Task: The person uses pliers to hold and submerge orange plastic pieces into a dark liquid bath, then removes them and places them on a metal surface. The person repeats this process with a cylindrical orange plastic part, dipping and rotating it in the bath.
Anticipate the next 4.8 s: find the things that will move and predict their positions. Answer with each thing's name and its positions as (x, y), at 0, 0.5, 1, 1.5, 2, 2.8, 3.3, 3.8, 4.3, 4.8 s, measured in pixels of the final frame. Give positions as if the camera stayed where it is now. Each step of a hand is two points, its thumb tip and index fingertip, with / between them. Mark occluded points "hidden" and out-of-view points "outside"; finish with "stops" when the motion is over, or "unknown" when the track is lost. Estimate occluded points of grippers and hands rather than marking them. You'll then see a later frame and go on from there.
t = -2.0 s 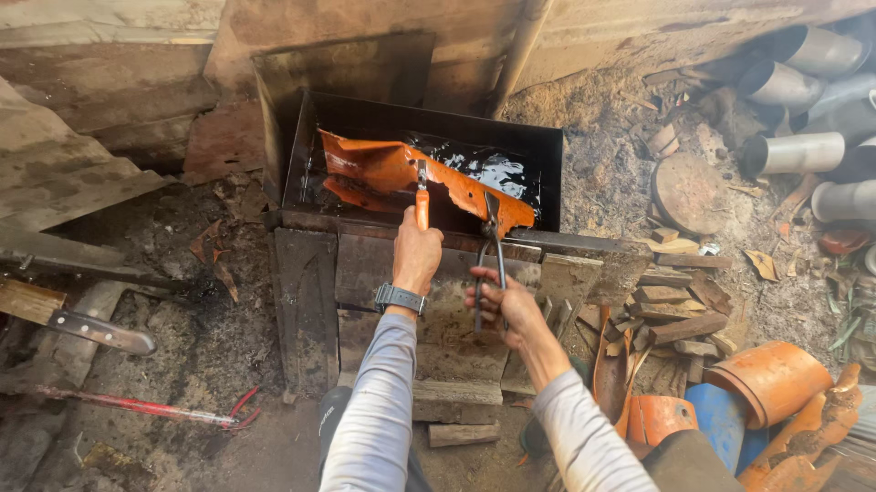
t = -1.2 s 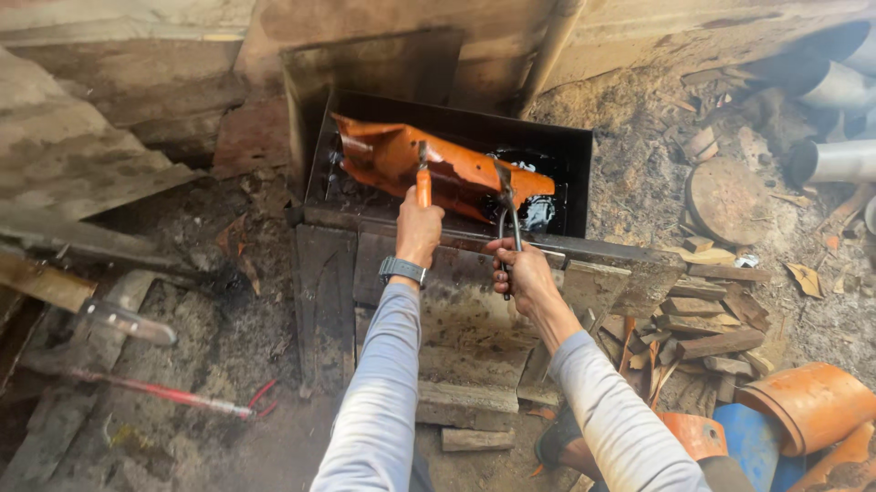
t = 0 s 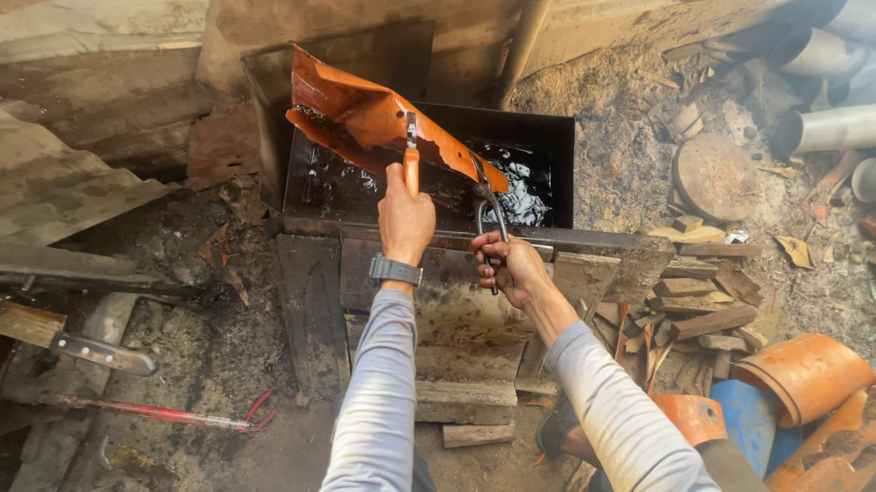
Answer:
large orange plastic sheet: (389, 123) (371, 122) (373, 108) (373, 111) (375, 115) (380, 125) (377, 122) stops
black metal tongs: (489, 216) (479, 216) (482, 204) (491, 203) (499, 197) stops
left hand: (421, 197)/(406, 173) (426, 196)/(405, 169) (431, 194)/(407, 161) (425, 194)/(404, 162) (422, 196)/(403, 163) (416, 195)/(395, 162) stops
right hand: (489, 248)/(480, 246) (478, 251)/(469, 251) (480, 247)/(474, 247) (490, 249)/(483, 248) (501, 246)/(495, 246) stops

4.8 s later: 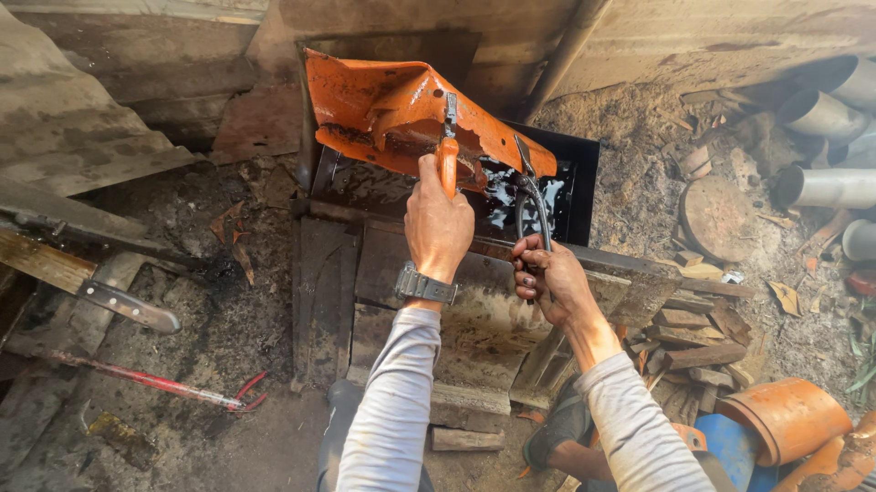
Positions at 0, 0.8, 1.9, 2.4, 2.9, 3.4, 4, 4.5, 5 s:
large orange plastic sheet: (418, 116) (410, 100) outside outside outside outside (65, 453) (77, 468) outside
orange-handled pliers: (449, 150) (446, 139) outside outside outside outside (244, 488) outside outside
black metal tongs: (530, 201) (538, 189) outside outside (66, 419) (189, 413) (234, 422) (240, 446) (246, 469)
left hand: (454, 194)/(434, 156) (455, 182)/(439, 151) outside outside outside outside (274, 486)/outside outside outside
right hand: (527, 253)/(521, 252) (534, 240)/(531, 242) (159, 474)/(139, 473) outside (162, 434)/(157, 447) (260, 432)/(259, 437) (302, 438)/(301, 443) (316, 464)/(313, 468) (319, 485)/(316, 490)

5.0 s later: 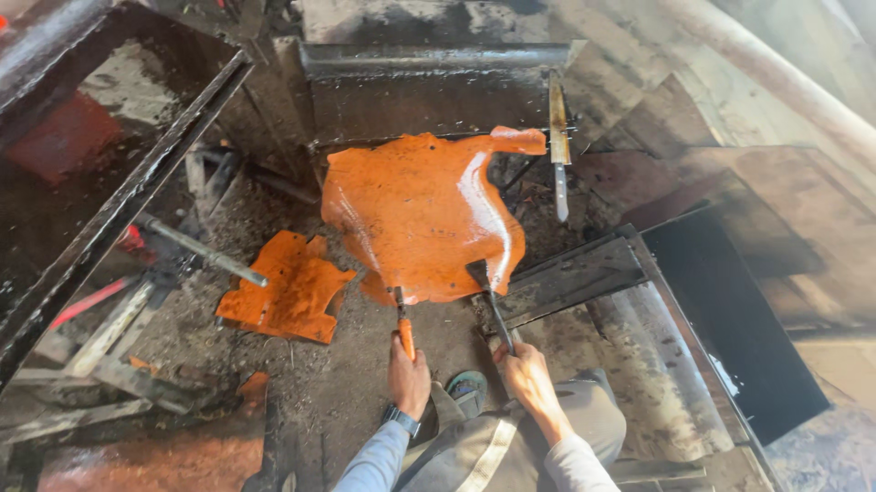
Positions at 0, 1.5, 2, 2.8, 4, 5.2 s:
large orange plastic sheet: (424, 216) (417, 221) (421, 213) (393, 215) (398, 203) (420, 166)
orange-handled pliers: (404, 328) (389, 312) (384, 301) (336, 282) (336, 266) (367, 258)
black metal tongs: (493, 306) (484, 317) (481, 310) (423, 314) (419, 303) (433, 240)
left hand: (418, 350)/(397, 329) (393, 339)/(381, 318) (392, 328)/(378, 306) (334, 309)/(330, 293) (346, 281)/(342, 277) (385, 274)/(378, 270)
right hand: (513, 360)/(499, 360) (496, 372)/(484, 373) (480, 373)/(473, 367) (418, 372)/(409, 371) (416, 363)/(406, 362) (446, 296)/(442, 292)

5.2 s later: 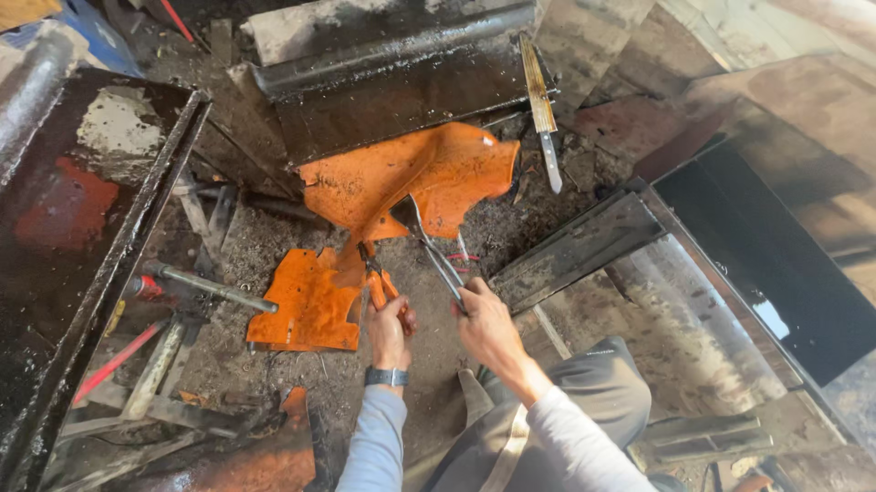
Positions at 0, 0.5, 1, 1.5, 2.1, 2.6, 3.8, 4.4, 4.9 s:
large orange plastic sheet: (408, 180) (425, 183) (423, 176) (424, 178) (423, 171) (421, 150) (423, 140) (419, 152) (405, 164)
orange-handled pliers: (379, 284) (396, 277) (392, 270) (396, 262) (406, 253) (413, 200) (445, 196) (437, 200) (424, 212)
black metal tongs: (438, 256) (475, 265) (483, 251) (479, 243) (491, 211) (494, 174) (480, 168) (481, 176) (487, 184)
left hand: (401, 296)/(393, 293) (422, 294)/(409, 281) (416, 283)/(405, 279) (419, 280)/(407, 270) (428, 265)/(418, 260) (441, 212)/(425, 205) (460, 208)/(449, 193) (445, 209)/(431, 193) (446, 222)/(410, 212)
right hand: (465, 310)/(460, 307) (502, 321)/(493, 323) (512, 306)/(505, 309) (504, 283)/(501, 282) (526, 248)/(526, 247) (512, 216)/(501, 217) (500, 220)/(492, 215) (503, 222)/(497, 218) (511, 233)/(505, 228)

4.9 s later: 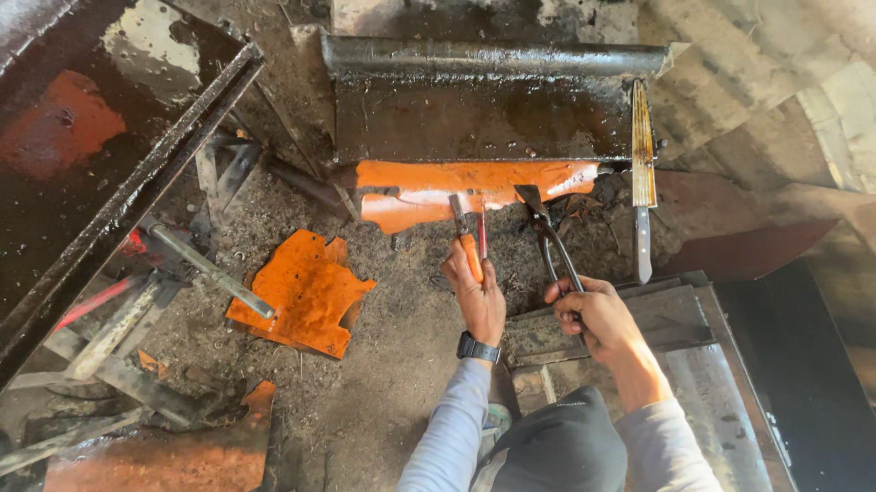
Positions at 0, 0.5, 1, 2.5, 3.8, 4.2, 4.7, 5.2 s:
large orange plastic sheet: (468, 186) (459, 190) (468, 182) (419, 170) (386, 174) (387, 168) (361, 158) (361, 158)
orange-handled pliers: (467, 243) (464, 252) (472, 242) (416, 234) (388, 215) (392, 222) (382, 217) (371, 269)
black metal tongs: (552, 242) (542, 244) (542, 231) (521, 215) (480, 221) (478, 215) (459, 210) (416, 213)
left hand: (487, 262)/(453, 238) (484, 268)/(450, 244) (492, 257)/(455, 233) (440, 255)/(403, 228) (409, 249)/(377, 205) (408, 253)/(379, 212) (396, 239)/(372, 209) (390, 290)/(372, 256)
right hand: (559, 305)/(554, 298) (549, 305)/(543, 299) (540, 292)/(533, 286) (522, 276)/(513, 266) (493, 283)/(480, 278) (487, 276)/(473, 270) (464, 261)/(454, 260) (426, 262)/(418, 262)

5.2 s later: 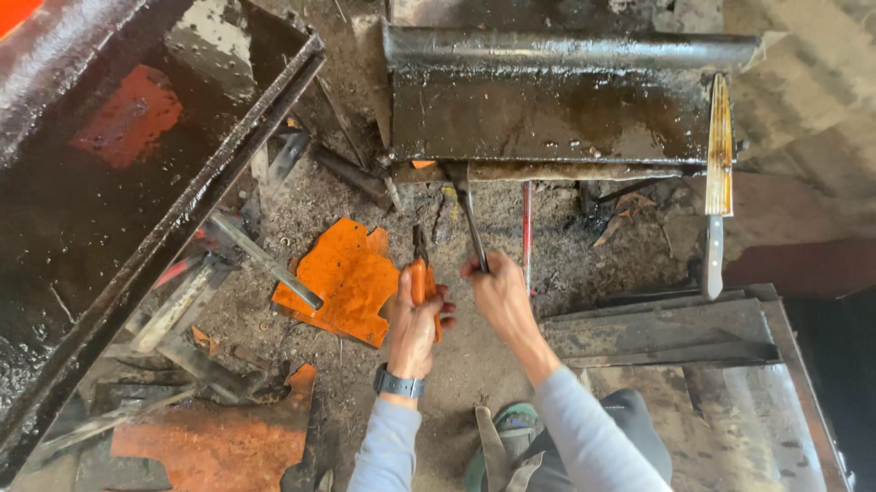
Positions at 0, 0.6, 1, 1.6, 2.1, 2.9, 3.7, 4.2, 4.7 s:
orange-handled pliers: (422, 275) (430, 295) (405, 253) (582, 351) (599, 340) (581, 330) (575, 315) (587, 317) (584, 325)
black metal tongs: (469, 221) (466, 262) (502, 310) (577, 312) (589, 300) (574, 289) (567, 269) (580, 270) (585, 282)
red metal lever rod: (527, 235) (527, 235) (527, 235) (527, 241) (552, 227) (527, 234) (532, 236) (536, 235) (556, 233)
left hand: (440, 296)/(422, 262) (448, 321)/(431, 286) (415, 271)/(413, 258) (501, 288)/(492, 293) (524, 243)/(522, 253) (512, 279)/(501, 277) (505, 281)/(495, 275) (523, 290)/(510, 283) (532, 277)/(521, 275)
right hand: (477, 271)/(469, 271) (481, 334)/(472, 332) (503, 353)/(490, 350) (551, 364)/(552, 370) (567, 351)/(565, 351) (552, 337)/(548, 337) (544, 325)/(541, 324) (554, 327)/(550, 327) (555, 326)/(552, 326)

